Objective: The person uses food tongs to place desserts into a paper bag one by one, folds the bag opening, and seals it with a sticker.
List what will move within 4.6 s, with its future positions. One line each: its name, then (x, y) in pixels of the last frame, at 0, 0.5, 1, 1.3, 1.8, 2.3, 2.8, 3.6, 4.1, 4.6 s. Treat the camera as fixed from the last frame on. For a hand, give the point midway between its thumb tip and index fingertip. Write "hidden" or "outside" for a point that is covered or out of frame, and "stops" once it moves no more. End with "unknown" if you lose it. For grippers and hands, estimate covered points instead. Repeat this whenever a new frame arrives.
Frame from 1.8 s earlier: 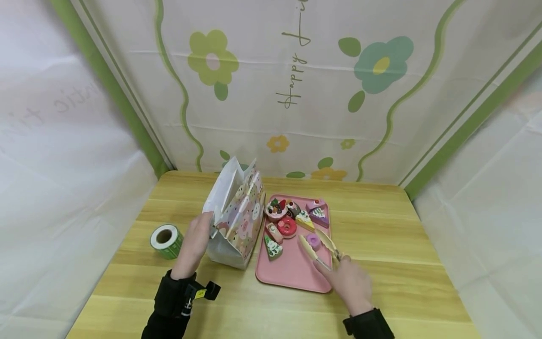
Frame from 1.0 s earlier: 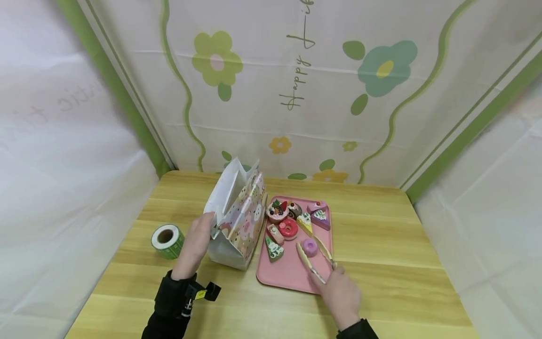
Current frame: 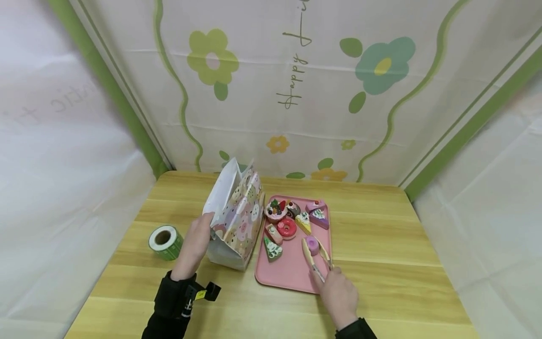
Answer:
cream food tongs: (318, 256) (318, 257) (315, 258) (316, 258) (320, 250) (312, 224) (276, 197) (246, 198) stops
small purple donut: (312, 245) (312, 245) (309, 245) (309, 245) (314, 235) (303, 209) (264, 180) (234, 186) stops
left hand: (218, 212) (217, 216) (216, 214) (209, 222) (204, 221) (201, 218) (197, 223) (196, 228) (200, 222) (200, 220)
right hand: (322, 282) (323, 282) (320, 283) (321, 282) (325, 275) (319, 252) (289, 227) (261, 224) stops

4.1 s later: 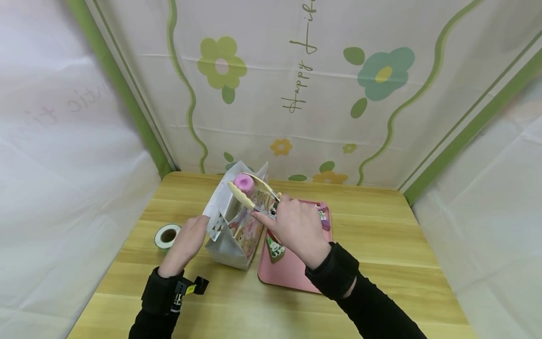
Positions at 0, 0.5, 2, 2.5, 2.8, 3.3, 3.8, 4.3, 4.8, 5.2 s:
cream food tongs: (256, 195) (257, 195) (255, 191) (258, 189) (258, 188) (316, 219) (305, 263) (293, 267) (291, 270) (289, 266)
right hand: (270, 220) (271, 221) (267, 214) (271, 216) (275, 215) (325, 248) (317, 282) (305, 287) (302, 291) (299, 291)

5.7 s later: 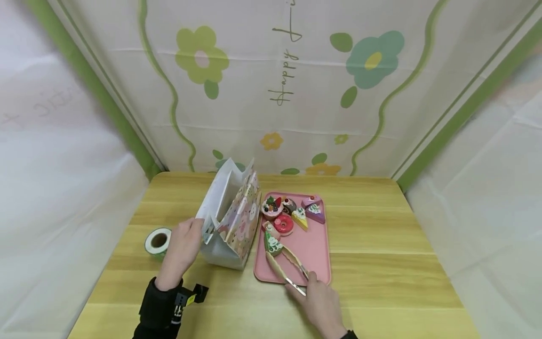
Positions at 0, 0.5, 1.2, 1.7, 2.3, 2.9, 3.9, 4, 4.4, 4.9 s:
cream food tongs: (287, 266) (290, 261) (298, 251) (302, 237) (289, 220) (257, 196) (253, 205) (253, 205) (254, 204) (262, 201)
green cake slice: (272, 243) (277, 237) (286, 224) (289, 210) (274, 191) (238, 167) (235, 184) (234, 184) (230, 213) hidden
right hand: (298, 290) (302, 288) (309, 280) (310, 266) (301, 250) (275, 222) (270, 228) (270, 228) (271, 231) (281, 226)

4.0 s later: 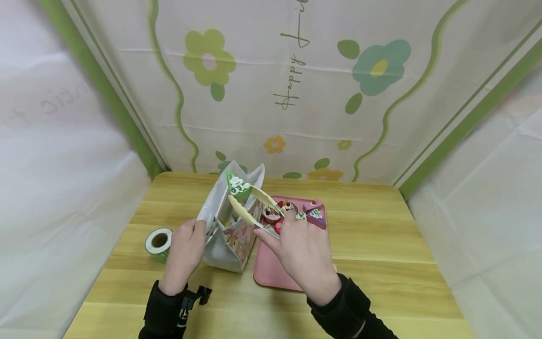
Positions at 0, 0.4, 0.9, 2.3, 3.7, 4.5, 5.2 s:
cream food tongs: (257, 208) (258, 208) (266, 205) (319, 216) (322, 227) stops
green cake slice: (238, 186) (233, 216) hidden hidden hidden hidden hidden
right hand: (273, 232) (274, 236) (284, 230) (327, 238) (329, 245) (326, 250) (327, 250)

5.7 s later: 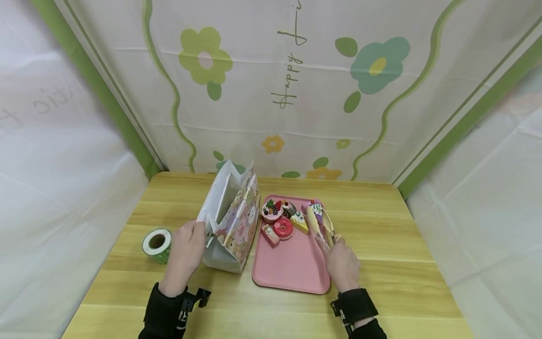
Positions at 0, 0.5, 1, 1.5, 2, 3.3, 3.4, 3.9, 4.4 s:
cream food tongs: (321, 226) (324, 220) (322, 213) (312, 202) (291, 190) (242, 195) (245, 196) stops
purple cake slice: (317, 212) (319, 205) (314, 197) (303, 184) (280, 172) (229, 181) (232, 183) (236, 184) (223, 214)
right hand: (328, 246) (329, 243) (326, 239) (318, 233) (302, 221) (258, 222) stops

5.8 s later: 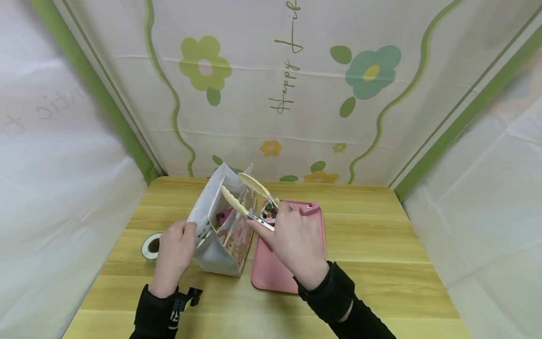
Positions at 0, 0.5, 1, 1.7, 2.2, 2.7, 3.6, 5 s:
cream food tongs: (249, 199) (278, 218) (294, 241) (281, 262) (277, 254) (276, 256) (278, 255) (281, 239)
pink rectangular cake piece: (267, 238) (267, 238) (267, 238) (267, 238) (266, 234) (267, 234) (269, 230) (272, 212)
right hand: (265, 225) (290, 247) (304, 268) (289, 282) (284, 274) (282, 276) (284, 276) (286, 266)

